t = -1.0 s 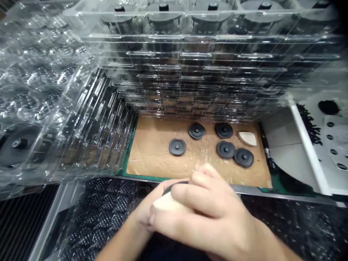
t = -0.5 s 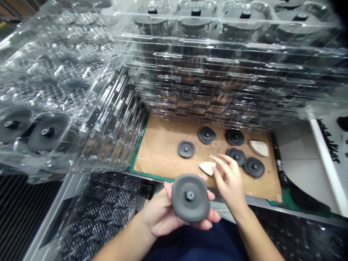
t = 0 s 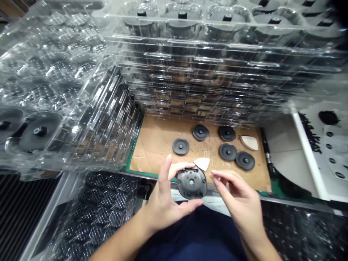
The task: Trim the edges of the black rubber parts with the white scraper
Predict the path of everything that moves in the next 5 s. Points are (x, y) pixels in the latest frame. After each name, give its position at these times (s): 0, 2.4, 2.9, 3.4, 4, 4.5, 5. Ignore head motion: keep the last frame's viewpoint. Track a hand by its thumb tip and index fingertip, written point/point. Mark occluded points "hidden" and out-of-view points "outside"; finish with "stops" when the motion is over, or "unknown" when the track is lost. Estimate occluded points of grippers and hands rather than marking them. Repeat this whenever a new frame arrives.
black oval rubber part: hidden hidden hidden (335, 172) (199, 172) (180, 170) (181, 171)
right hand: (213, 180)/(209, 174) (242, 165)/(227, 163) unknown

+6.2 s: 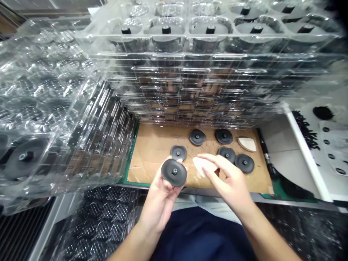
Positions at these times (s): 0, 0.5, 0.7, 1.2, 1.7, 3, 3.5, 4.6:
white wedge scraper: (203, 166) (180, 200) (180, 169) (201, 197) (200, 171) (193, 196) (211, 163) (213, 190)
black oval rubber part: (174, 173) (182, 187) (184, 189) (190, 181) (179, 165) (178, 177) (185, 178) (184, 174)
left hand: (172, 182)/(172, 159) (185, 203)/(186, 167) (195, 196)/(193, 170) (187, 196)/(187, 162) (176, 173)/(168, 151) (180, 189)/(166, 162) (187, 192)/(171, 163) (180, 179)/(176, 157)
right hand: (199, 168)/(194, 160) (191, 199)/(174, 189) (195, 190)/(181, 176) (212, 198)/(197, 189) (204, 167)/(198, 163) (195, 192)/(184, 185) (203, 176)/(195, 164) (213, 179)/(206, 178)

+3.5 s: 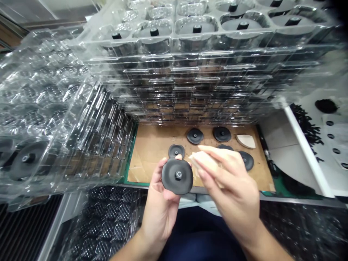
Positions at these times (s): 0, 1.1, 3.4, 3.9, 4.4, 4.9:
white wedge scraper: (204, 162) (210, 189) (201, 177) (212, 165) (191, 179) (159, 192)
black oval rubber part: (177, 176) (178, 173) (185, 190) (187, 188) (188, 198) (184, 185)
left hand: (178, 190)/(166, 162) (173, 178)/(172, 157) (181, 188)/(193, 174) (177, 192)/(193, 172) (184, 199)/(190, 174) unknown
right hand: (196, 174)/(188, 162) (210, 178)/(204, 178) (207, 175)/(200, 170) (210, 171)/(201, 165) (194, 184)/(174, 190) (188, 184)/(169, 185)

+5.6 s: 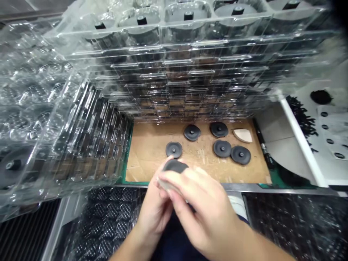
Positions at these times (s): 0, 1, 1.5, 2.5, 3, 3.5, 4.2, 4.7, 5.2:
white wedge scraper: (167, 186) (206, 184) (195, 177) (178, 212) (191, 183) (186, 168) (174, 191) (192, 183) (196, 175)
black oval rubber part: (175, 169) (181, 183) (184, 186) (174, 186) (184, 195) (183, 186) (181, 175) (176, 184) (178, 184)
left hand: (174, 181)/(172, 158) (164, 189)/(182, 162) (174, 192)/(187, 166) (179, 198)/(179, 168) (173, 206)/(182, 170) unknown
right hand: (179, 185)/(164, 177) (207, 178)/(202, 172) (196, 178)/(179, 175) (178, 206)/(162, 195) (206, 197)/(186, 186) (203, 177)/(185, 177) (189, 196)/(173, 184) (197, 189)/(182, 183) (185, 181)/(168, 182)

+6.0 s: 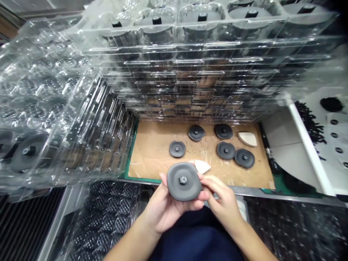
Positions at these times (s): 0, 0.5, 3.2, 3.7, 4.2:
black oval rubber part: (184, 181) (193, 188) (197, 0) stops
left hand: (164, 171)/(192, 167) (201, 206)/(173, 169) unknown
right hand: (205, 186)/(194, 183) (216, 185)/(206, 181) unknown

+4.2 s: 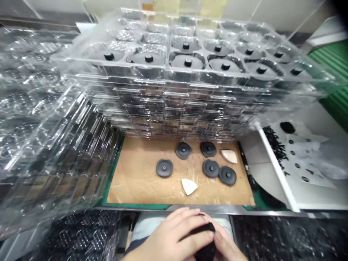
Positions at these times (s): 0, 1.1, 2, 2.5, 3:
white wedge scraper: (189, 186) (137, 220) (190, 228) (167, 218) (199, 182)
black oval rubber part: (202, 241) (151, 200) (174, 225) (185, 213) (194, 203)
left hand: (199, 260)/(216, 231) (145, 222)/(154, 189) (168, 252)/(177, 197) unknown
right hand: (215, 227)/(190, 211) (149, 222)/(137, 210) (197, 236)/(180, 225) (200, 216)/(178, 216) (201, 189)/(198, 178)

